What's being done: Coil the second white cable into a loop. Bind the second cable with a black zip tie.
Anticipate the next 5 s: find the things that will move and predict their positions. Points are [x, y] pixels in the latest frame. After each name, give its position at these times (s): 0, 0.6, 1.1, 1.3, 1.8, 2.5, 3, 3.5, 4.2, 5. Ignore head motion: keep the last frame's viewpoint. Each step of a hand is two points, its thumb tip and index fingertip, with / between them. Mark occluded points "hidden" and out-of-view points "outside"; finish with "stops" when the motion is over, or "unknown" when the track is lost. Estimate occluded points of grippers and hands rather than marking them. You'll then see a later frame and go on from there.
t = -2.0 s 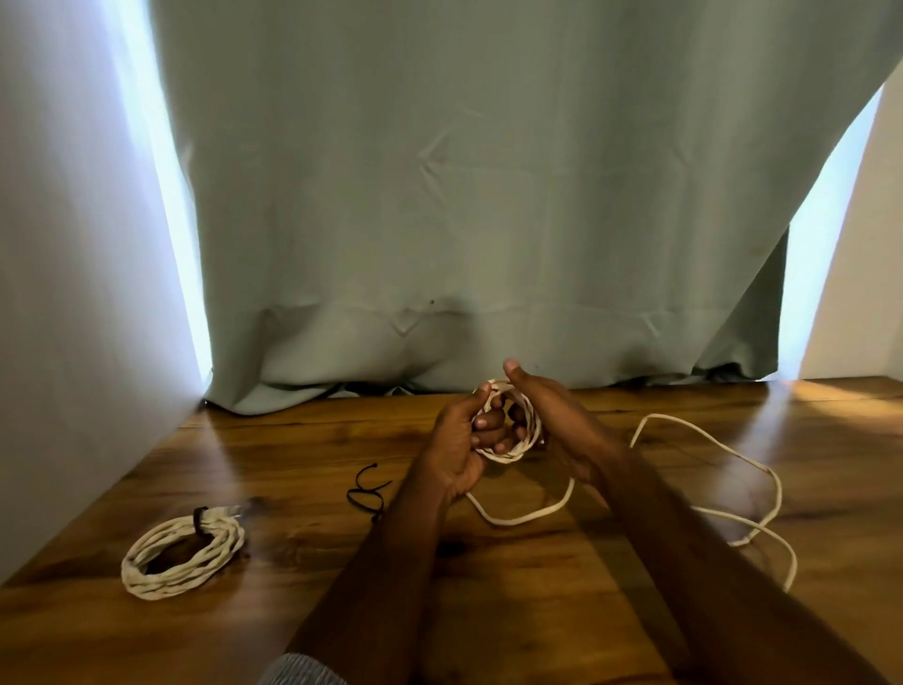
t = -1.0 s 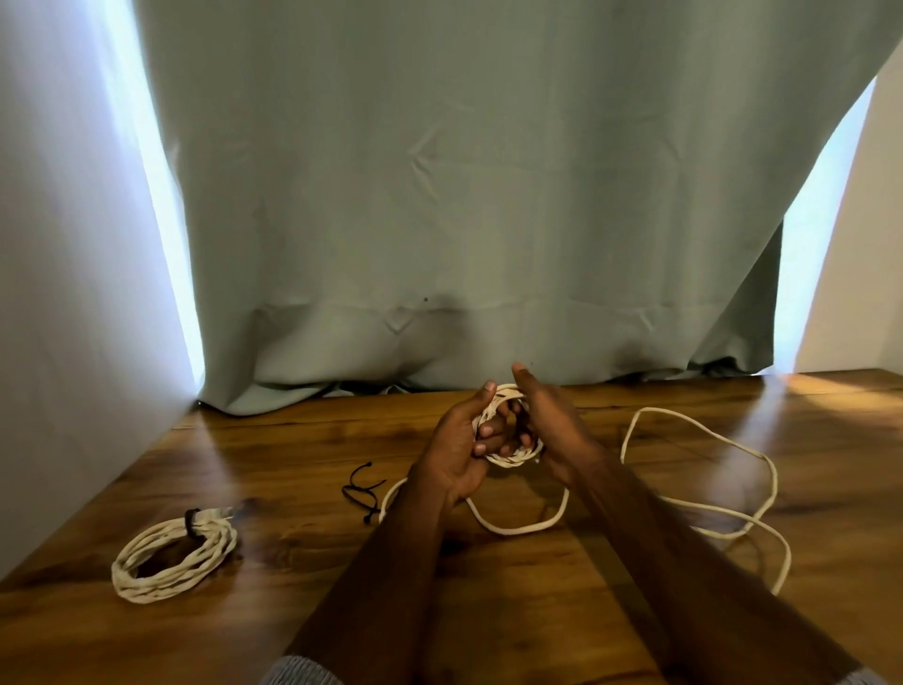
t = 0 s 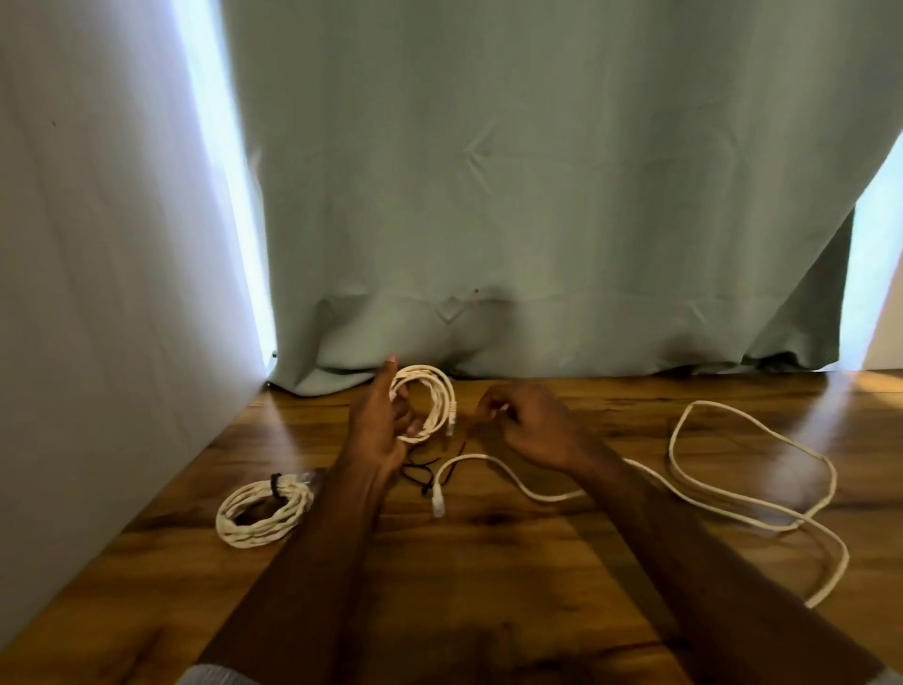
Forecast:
coiled white cable: [423, 403] [417, 420] [409, 412] [408, 408] [402, 402] [483, 426] [478, 424] [436, 398] [466, 424] [470, 417]
black zip tie: [430, 473] [441, 482] [411, 471] [423, 476] [446, 443] [494, 330] [473, 367] [441, 362] [457, 366] [462, 372]
left hand: [400, 360]/[406, 385] [393, 377]/[403, 396] [379, 369]/[393, 396] [378, 368]/[393, 389] [364, 366]/[384, 387] [481, 371]/[498, 382] [467, 380]/[484, 390] [410, 360]/[431, 361] [459, 369]/[476, 385] [454, 373]/[472, 378]
right hand: [498, 415]/[479, 412] [504, 477]/[477, 458] [415, 485]/[424, 476] [437, 454]/[439, 457] [459, 450]/[462, 454] [502, 375]/[499, 376] [497, 379]/[490, 372] [541, 371]/[534, 371] [466, 383]/[474, 375] [476, 389]/[477, 394]

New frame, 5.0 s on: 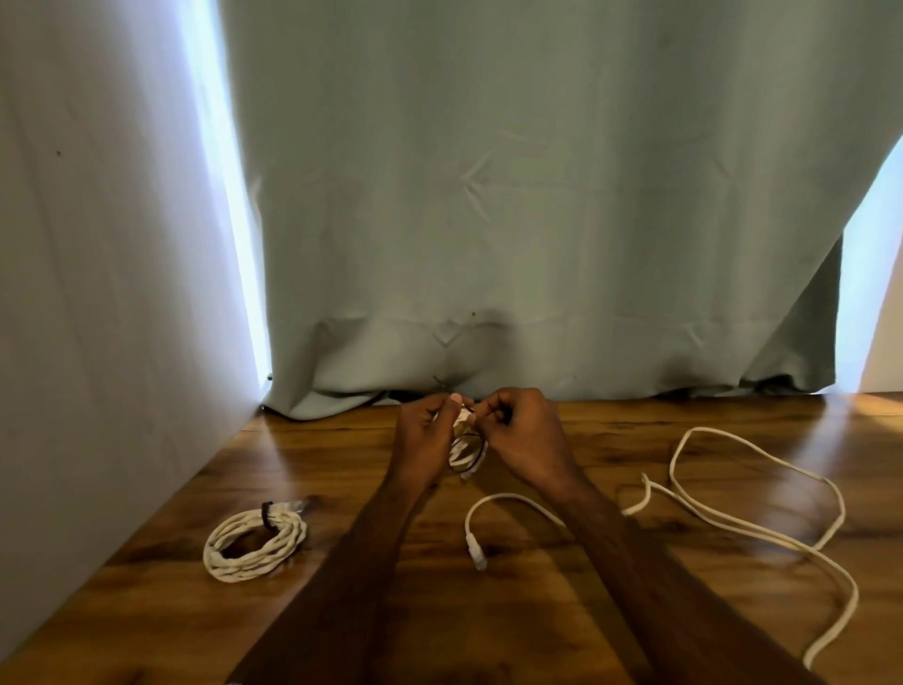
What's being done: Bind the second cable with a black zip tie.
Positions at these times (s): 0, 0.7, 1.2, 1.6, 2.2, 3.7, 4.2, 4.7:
coiled white cable: [466, 443] [438, 422] [470, 422] [475, 428] [466, 429] [461, 424] [460, 440] [486, 457]
black zip tie: [457, 398] [470, 448] [464, 463] [469, 463] [449, 397] [437, 382] [444, 374] [483, 383]
left hand: [450, 398]/[468, 403] [394, 390]/[409, 401] [442, 395]/[444, 387] [461, 400]/[478, 409] [447, 395]/[461, 414] [448, 394]/[460, 404] [454, 401]/[465, 417] [484, 412]/[494, 438]
right hand: [472, 415]/[473, 419] [468, 427]/[472, 449] [471, 421]/[462, 430] [472, 426]/[462, 432] [466, 433]/[454, 435] [465, 441]/[484, 427] [466, 411]/[460, 419] [491, 395]/[484, 396]

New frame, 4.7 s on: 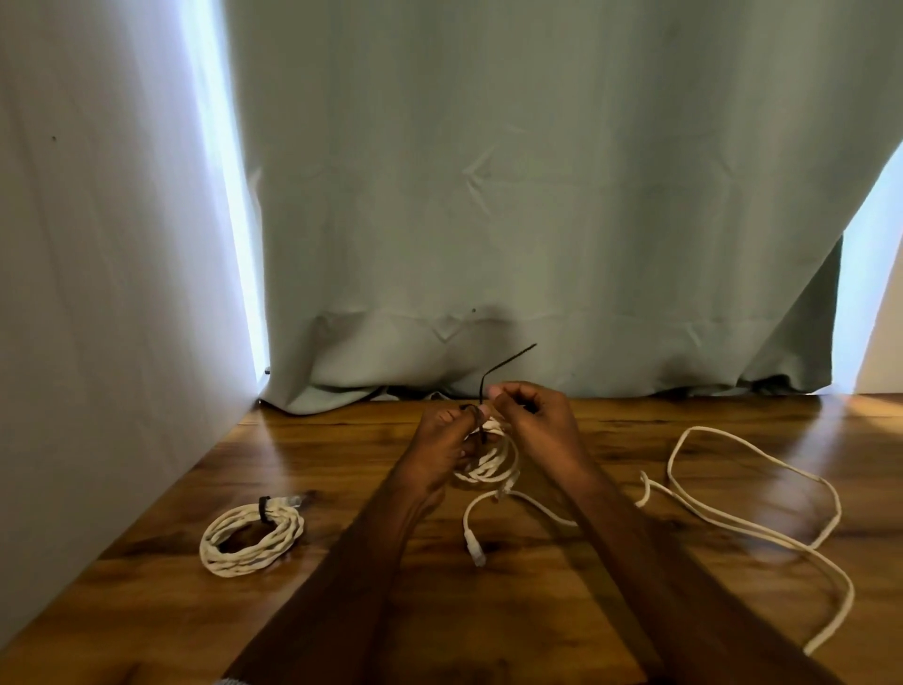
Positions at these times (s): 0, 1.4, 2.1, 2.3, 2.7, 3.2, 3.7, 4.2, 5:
coiled white cable: [487, 453] [490, 460] [461, 433] [463, 437] [453, 428] [450, 428] [465, 436] [459, 431] [471, 433]
black zip tie: [484, 379] [494, 383] [458, 419] [462, 427] [453, 421] [453, 418] [480, 388] [466, 403] [463, 400]
left hand: [484, 407]/[495, 434] [484, 413]/[490, 430] [451, 396]/[462, 405] [450, 398]/[455, 413] [437, 391]/[444, 415] [432, 390]/[438, 412] [449, 395]/[456, 410] [447, 394]/[455, 411] [452, 392]/[463, 408]
right hand: [492, 391]/[485, 392] [499, 374]/[493, 373] [449, 463]/[443, 452] [481, 412]/[482, 417] [451, 462]/[453, 461] [459, 449]/[455, 457] [494, 395]/[488, 403] [468, 429]/[474, 426] [497, 403]/[466, 422]

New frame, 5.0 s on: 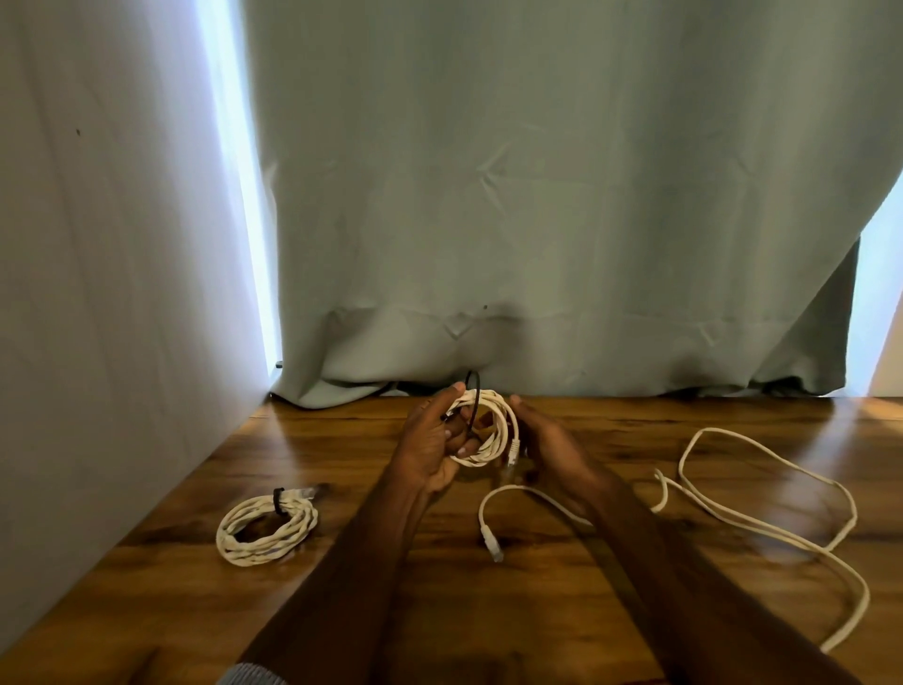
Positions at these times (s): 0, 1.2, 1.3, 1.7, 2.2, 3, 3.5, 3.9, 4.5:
coiled white cable: [483, 429] [486, 437] [482, 436] [507, 461] [526, 489] [467, 472] [479, 443] [468, 438] [477, 449]
black zip tie: [476, 397] [482, 407] [485, 413] [510, 422] [540, 422] [497, 418] [472, 416] stops
left hand: [464, 388]/[475, 405] [473, 391]/[472, 418] [468, 389]/[465, 420] [501, 410]/[494, 443] [535, 438]/[520, 466] [480, 415]/[492, 426] [474, 397]/[469, 416] [468, 395]/[469, 409] [472, 397]/[477, 414]
right hand: [509, 400]/[478, 419] [523, 455]/[515, 447] [540, 430]/[535, 423] [544, 392]/[542, 384] [561, 361]/[578, 346] [452, 443]/[453, 422] [492, 406]/[507, 396] [463, 439]/[473, 434] [481, 408]/[470, 404]

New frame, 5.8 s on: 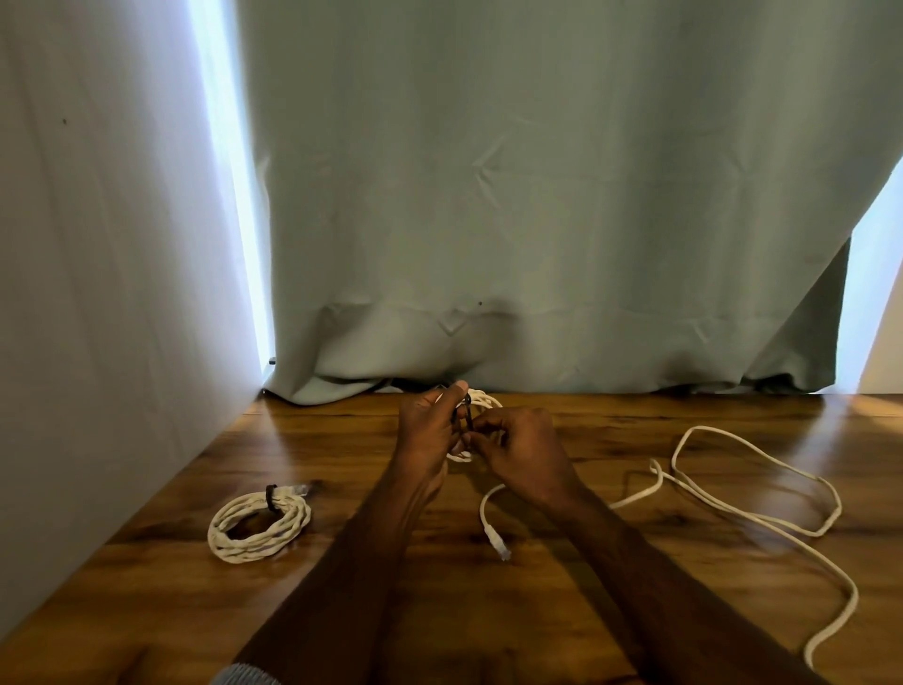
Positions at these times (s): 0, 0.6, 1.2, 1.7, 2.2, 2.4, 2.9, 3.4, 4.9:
coiled white cable: [471, 424] [473, 420] [479, 424] [491, 431] [502, 447] [509, 452] [514, 471] [499, 462] [488, 446]
black zip tie: [466, 408] [462, 396] [469, 399] [479, 405] [492, 417] [500, 420] [515, 431] [499, 421] [491, 411]
left hand: [464, 386]/[467, 404] [462, 379]/[472, 396] [466, 384]/[472, 403] [478, 388]/[486, 405] [494, 398]/[501, 416] [502, 402]/[513, 422] [517, 422]/[518, 442] [492, 413]/[490, 438] [484, 391]/[489, 397]
right hand: [467, 434]/[457, 430] [485, 409]/[475, 397] [488, 410]/[483, 407] [488, 417]/[487, 390] [521, 413]/[498, 401] [524, 409]/[507, 400] [516, 394]/[516, 395] [500, 395]/[495, 389] [492, 393]/[494, 401]

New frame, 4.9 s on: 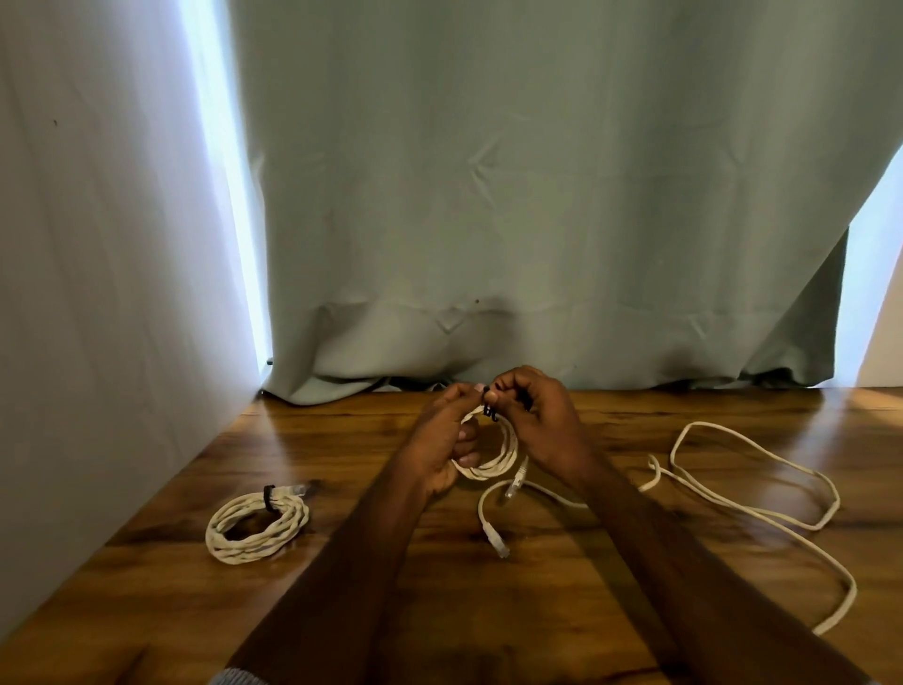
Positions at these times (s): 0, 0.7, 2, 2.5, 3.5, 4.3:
coiled white cable: [485, 445] [502, 449] [524, 471] [516, 459] [508, 456] [502, 454]
black zip tie: [488, 410] [507, 409] [531, 425] [519, 417] [510, 415] [503, 415]
left hand: [481, 390]/[486, 396] [501, 406]/[509, 405] [528, 428]/[537, 428] [512, 418]/[518, 416] [504, 408]/[510, 409] [497, 406]/[505, 408]
right hand: [489, 391]/[491, 400] [505, 388]/[505, 388] [517, 374]/[519, 371] [527, 380]/[526, 377] [514, 395]/[511, 385] [506, 398]/[501, 385]

